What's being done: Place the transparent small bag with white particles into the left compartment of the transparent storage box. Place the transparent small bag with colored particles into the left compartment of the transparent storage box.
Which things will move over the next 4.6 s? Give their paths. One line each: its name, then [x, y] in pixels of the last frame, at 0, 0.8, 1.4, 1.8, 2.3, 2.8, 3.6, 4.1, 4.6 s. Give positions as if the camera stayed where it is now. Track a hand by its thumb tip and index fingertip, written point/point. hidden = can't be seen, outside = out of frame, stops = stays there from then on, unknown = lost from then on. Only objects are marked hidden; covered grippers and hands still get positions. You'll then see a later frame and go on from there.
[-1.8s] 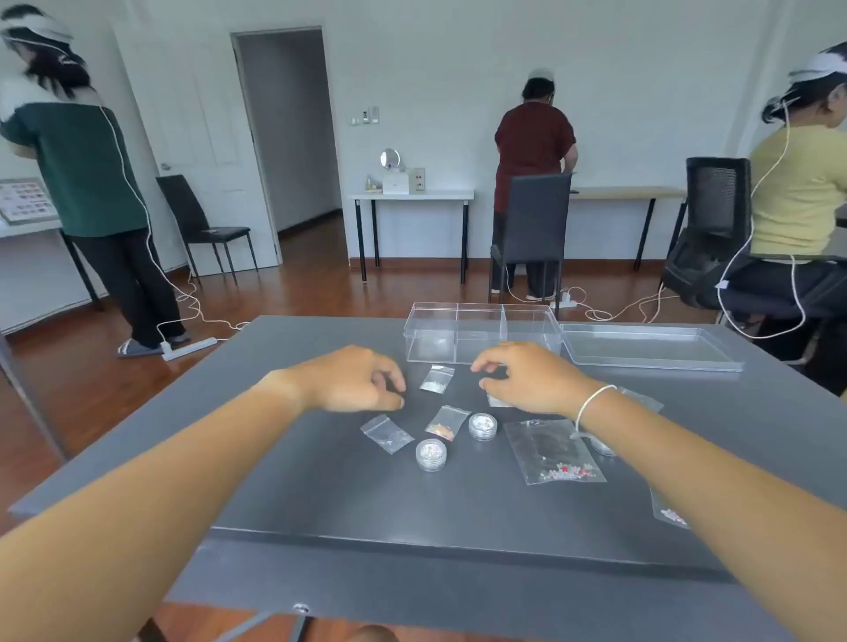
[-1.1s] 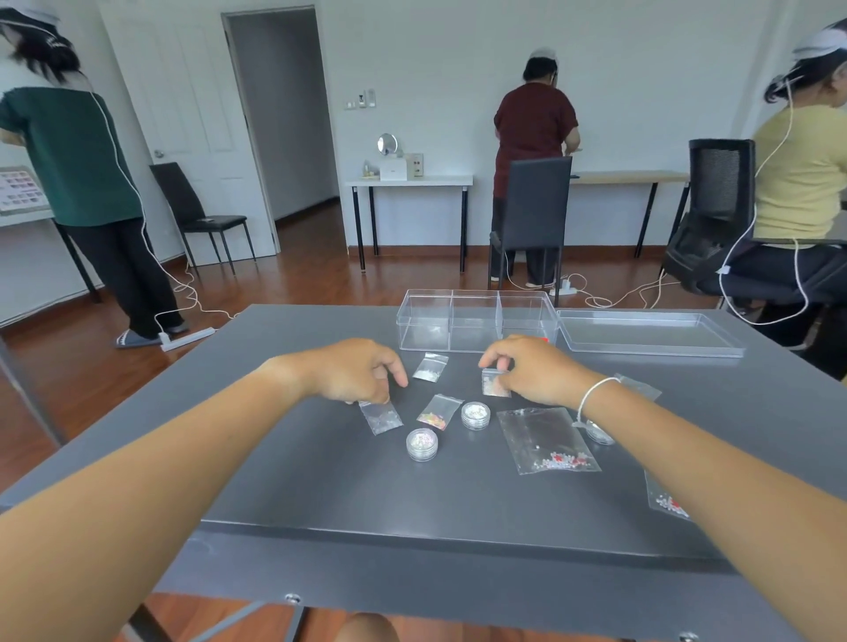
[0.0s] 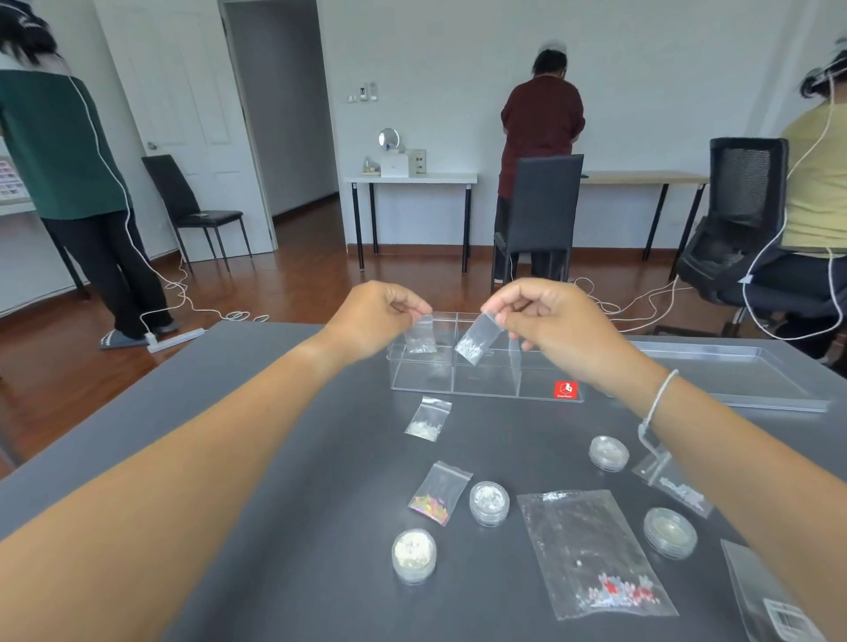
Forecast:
small clear bag of white particles: [421, 336] [416, 369] [416, 369] hidden hidden hidden hidden hidden hidden
small clear bag of white particles: [478, 339] [458, 330] [432, 329] [422, 365] [419, 375] stops
left hand: [413, 315]/[429, 311] [418, 329]/[432, 328] [388, 338]/[405, 336] [407, 395]/[418, 393] [426, 417]/[440, 403] [426, 420]/[438, 401] [423, 417]/[429, 407] [413, 407]/[417, 415] [407, 396]/[413, 402]
right hand: [495, 314]/[481, 315] [477, 308]/[461, 308] [452, 307]/[442, 304] [434, 336]/[419, 339] [450, 333]/[432, 339] [429, 477]/[438, 454] [426, 480]/[421, 451] [429, 477]/[421, 463] [430, 477]/[422, 463]

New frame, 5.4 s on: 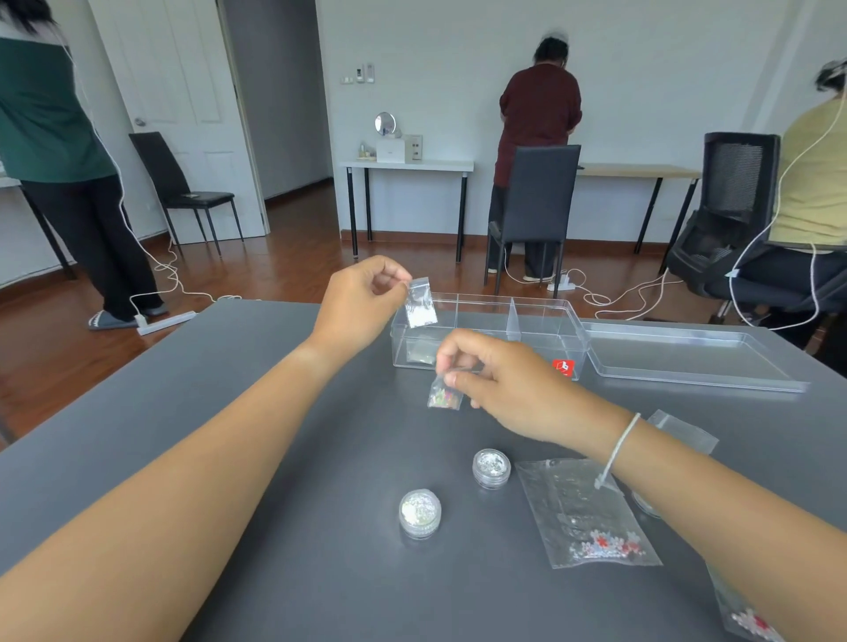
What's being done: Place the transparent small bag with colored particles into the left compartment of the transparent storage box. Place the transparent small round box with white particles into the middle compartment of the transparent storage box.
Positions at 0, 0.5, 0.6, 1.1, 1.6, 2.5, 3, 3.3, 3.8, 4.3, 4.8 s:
small clear bag of pale particles: [420, 303] [422, 321] [420, 333] [423, 350] hidden hidden hidden hidden hidden hidden hidden
small clear bag of colored particles: [445, 392] [469, 318] [462, 301] [434, 307] [428, 341] [429, 348] stops
small round clear box of white particles: [420, 512] [420, 512] [420, 512] [420, 512] [420, 512] [420, 512] [419, 511] [414, 506] [436, 410] [475, 295] [473, 318]
small round clear box of white particles: [491, 467] [491, 467] [491, 467] [491, 467] [491, 467] [491, 467] [491, 463] [491, 458] [507, 399] [530, 286] [530, 287]
left hand: [403, 284]/[413, 283] [414, 298]/[423, 304] [412, 303]/[422, 307] [404, 304]/[416, 307] [401, 305]/[411, 308] [427, 357]/[443, 357] [446, 553]/[452, 503] [431, 545]/[437, 511] [453, 431]/[451, 415] [490, 305]/[489, 300] [488, 330]/[485, 321]
right hand: [441, 373]/[442, 380] [457, 304]/[461, 299] [457, 282]/[456, 280] [445, 294]/[433, 284] [440, 304]/[425, 313] [482, 471]/[466, 443] [483, 482]/[477, 462] [486, 474]/[483, 456] [504, 413]/[510, 402] [520, 286]/[530, 284] [524, 288]/[533, 285]

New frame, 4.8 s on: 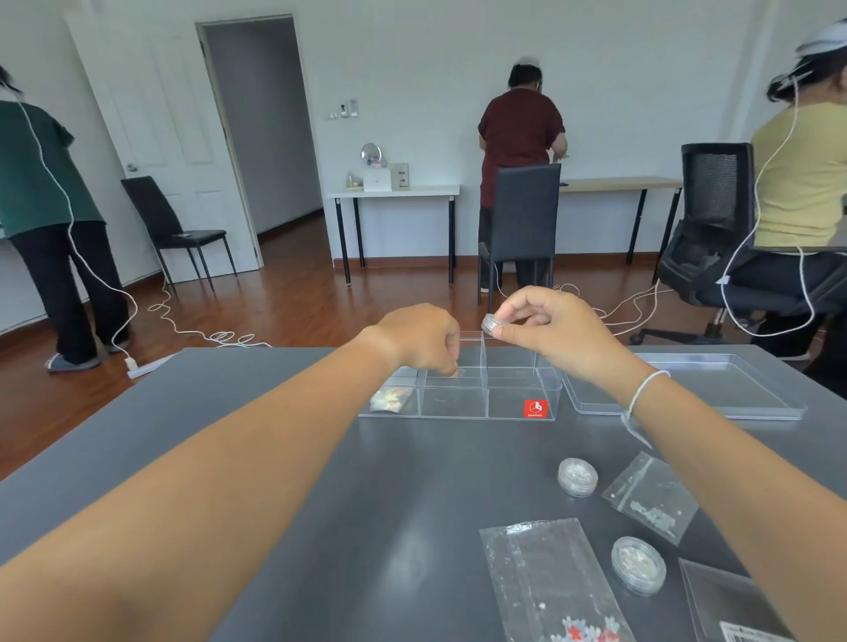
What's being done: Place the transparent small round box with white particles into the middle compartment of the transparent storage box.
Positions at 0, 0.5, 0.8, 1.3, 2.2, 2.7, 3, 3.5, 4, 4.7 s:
small round clear box of white particles: [440, 358] [443, 377] [438, 372] stops
small round clear box of white particles: [492, 324] [493, 331] [482, 339] [457, 362] [466, 372] stops
small round clear box of white particles: [577, 477] [577, 477] [577, 477] [577, 477] [577, 477] [577, 477] [577, 477] [571, 471] [524, 406] [439, 371]
small round clear box of white particles: [638, 565] [638, 565] [638, 565] [638, 565] [638, 565] [638, 565] [638, 565] [631, 549] [604, 504] [485, 326]
left hand: [457, 369]/[454, 359] [456, 375]/[451, 363] [439, 354]/[436, 345] [365, 365]/[371, 354] [365, 370]/[373, 356] [434, 368]/[446, 345] [561, 449]/[573, 420] [583, 491]/[602, 466] [533, 417]/[552, 390] [453, 375]/[455, 366]
right hand: [487, 326]/[495, 323] [488, 331]/[494, 328] [475, 342]/[485, 337] [454, 360]/[457, 358] [471, 343]/[463, 358] [570, 449]/[570, 452] [614, 545]/[605, 513] [619, 584]/[616, 541] [599, 521]/[587, 492] [477, 329]/[490, 318]

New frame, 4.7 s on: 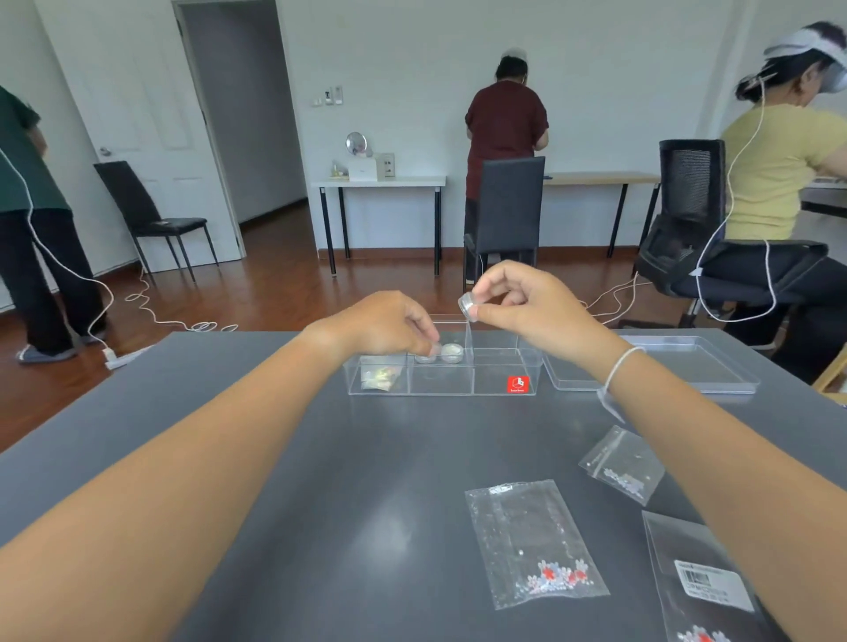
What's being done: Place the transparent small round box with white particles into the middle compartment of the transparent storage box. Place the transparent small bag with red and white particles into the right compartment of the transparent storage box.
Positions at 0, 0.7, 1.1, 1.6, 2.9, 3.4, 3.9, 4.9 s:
small round clear box of white particles: [426, 351] [424, 373] stops
small round clear box of white particles: [470, 306] [481, 325] [462, 331] [452, 358] hidden [451, 369] stops
large clear bag of red and white particles: [533, 541] [533, 541] [533, 541] [533, 541] [533, 541] [531, 539] [529, 537] [494, 302]
medium clear bag of white pieces: [623, 465] [623, 465] [623, 465] [623, 465] [623, 465] [612, 470] [602, 458] [587, 374]
left hand: [439, 354]/[442, 346] [438, 362]/[443, 356] [386, 340]/[392, 330] [362, 352]/[371, 343] [468, 386]/[481, 371] [534, 535]/[543, 488] [513, 496]/[533, 481] [488, 265]/[494, 269]
right hand: [462, 309]/[475, 299] [474, 324]/[486, 317] [456, 334]/[464, 330] [444, 366]/[445, 360] [590, 437]/[593, 424] [592, 463]/[604, 430] [591, 436]/[581, 428] [610, 350]/[596, 341]

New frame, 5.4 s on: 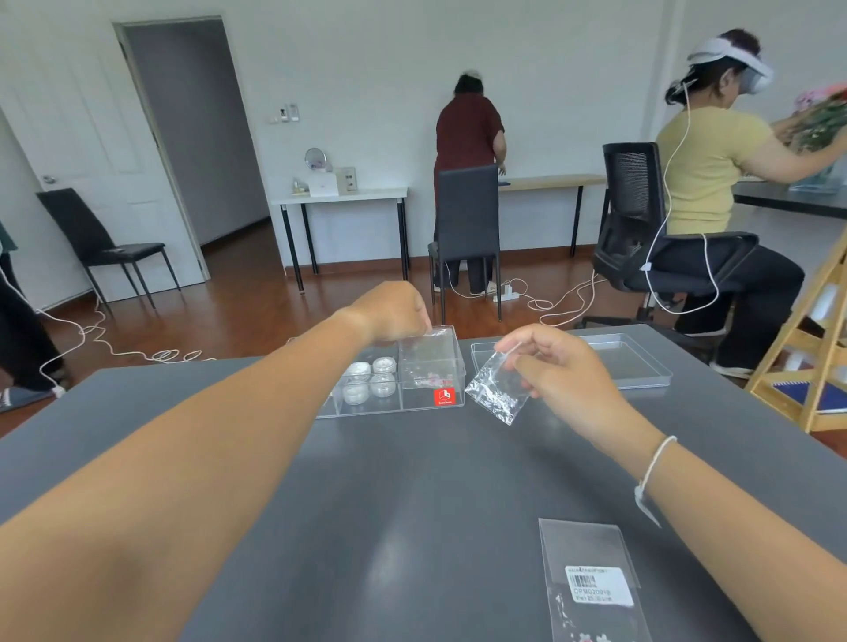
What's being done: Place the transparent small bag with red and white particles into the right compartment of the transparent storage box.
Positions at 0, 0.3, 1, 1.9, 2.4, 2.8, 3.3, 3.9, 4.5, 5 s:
medium clear bag of white pieces: [500, 387] [503, 387] [457, 334] [425, 366] hidden hidden hidden hidden hidden hidden
barcode-labeled clear bag of red and white particles: [593, 586] [593, 586] [593, 586] [593, 586] [593, 586] [596, 593] [585, 575] [587, 577] [581, 559] [474, 380]
left hand: [416, 326]/[427, 339] [418, 343]/[427, 351] [316, 360]/[322, 341] [300, 381]/[297, 362] [298, 383]/[297, 360] [294, 389]/[294, 355] [290, 389]/[290, 354] [289, 390]/[289, 353] [290, 391]/[290, 354] [288, 391]/[295, 376]
right hand: [515, 358]/[495, 352] [513, 358]/[496, 353] [486, 309]/[456, 302] [436, 341]/[416, 315] [495, 489]/[483, 475] [539, 558]/[522, 524] [531, 532]/[514, 499] [543, 542]/[539, 503] [529, 522]/[530, 496] [481, 332]/[468, 319]

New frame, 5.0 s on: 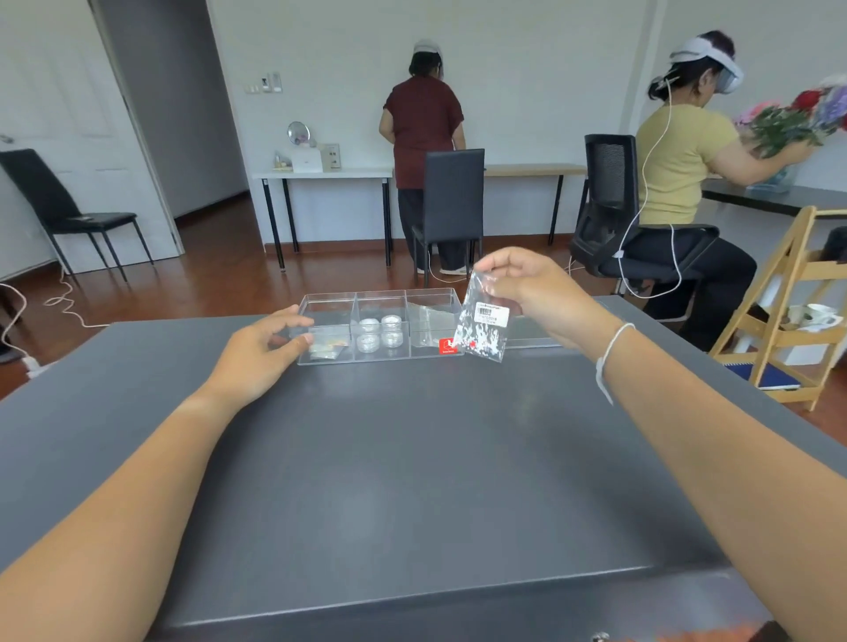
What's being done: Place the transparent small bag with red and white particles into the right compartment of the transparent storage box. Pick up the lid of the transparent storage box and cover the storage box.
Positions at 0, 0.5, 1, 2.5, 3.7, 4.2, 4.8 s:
barcode-labeled clear bag of red and white particles: [483, 319] [434, 275] [438, 323] stops
clear rectangular storage box lid: [540, 331] [540, 331] [540, 331] [550, 322] [556, 291] [473, 261] [374, 222]
left hand: [311, 337]/[316, 324] [309, 336]/[313, 331] [311, 335]/[313, 331] [421, 322]/[428, 302] [486, 303]/[491, 288] [382, 255]/[385, 233] [284, 263]/[262, 216]
right hand: [485, 286]/[476, 273] [443, 251]/[437, 240] [436, 292]/[418, 289] [614, 336]/[605, 324] [640, 297]/[632, 295] [558, 288]/[550, 262] [469, 236]/[464, 213]

